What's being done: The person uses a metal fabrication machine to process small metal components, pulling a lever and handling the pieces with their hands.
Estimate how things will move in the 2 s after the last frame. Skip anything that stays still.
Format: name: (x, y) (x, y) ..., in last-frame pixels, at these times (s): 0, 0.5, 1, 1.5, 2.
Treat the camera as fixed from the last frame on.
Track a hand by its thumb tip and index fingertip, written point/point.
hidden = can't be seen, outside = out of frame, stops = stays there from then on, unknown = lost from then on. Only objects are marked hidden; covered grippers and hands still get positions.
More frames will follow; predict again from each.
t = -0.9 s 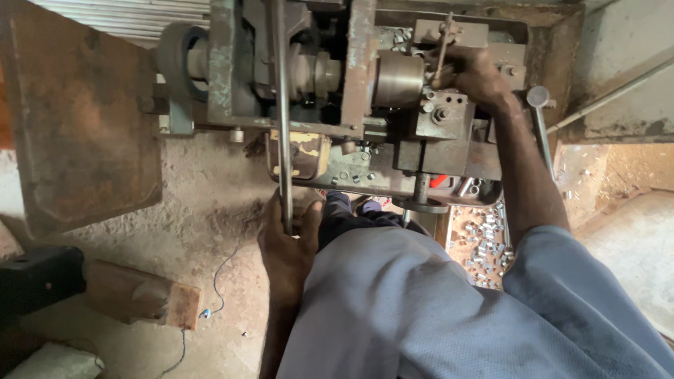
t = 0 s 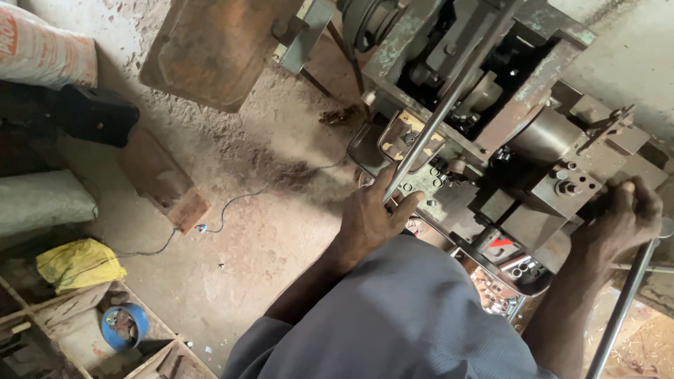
steel feed lever with round hub: (629, 295) (629, 295) (629, 295) (641, 274) (644, 274)
right hand: (618, 189)/(628, 178) (628, 235)/(644, 224) unknown

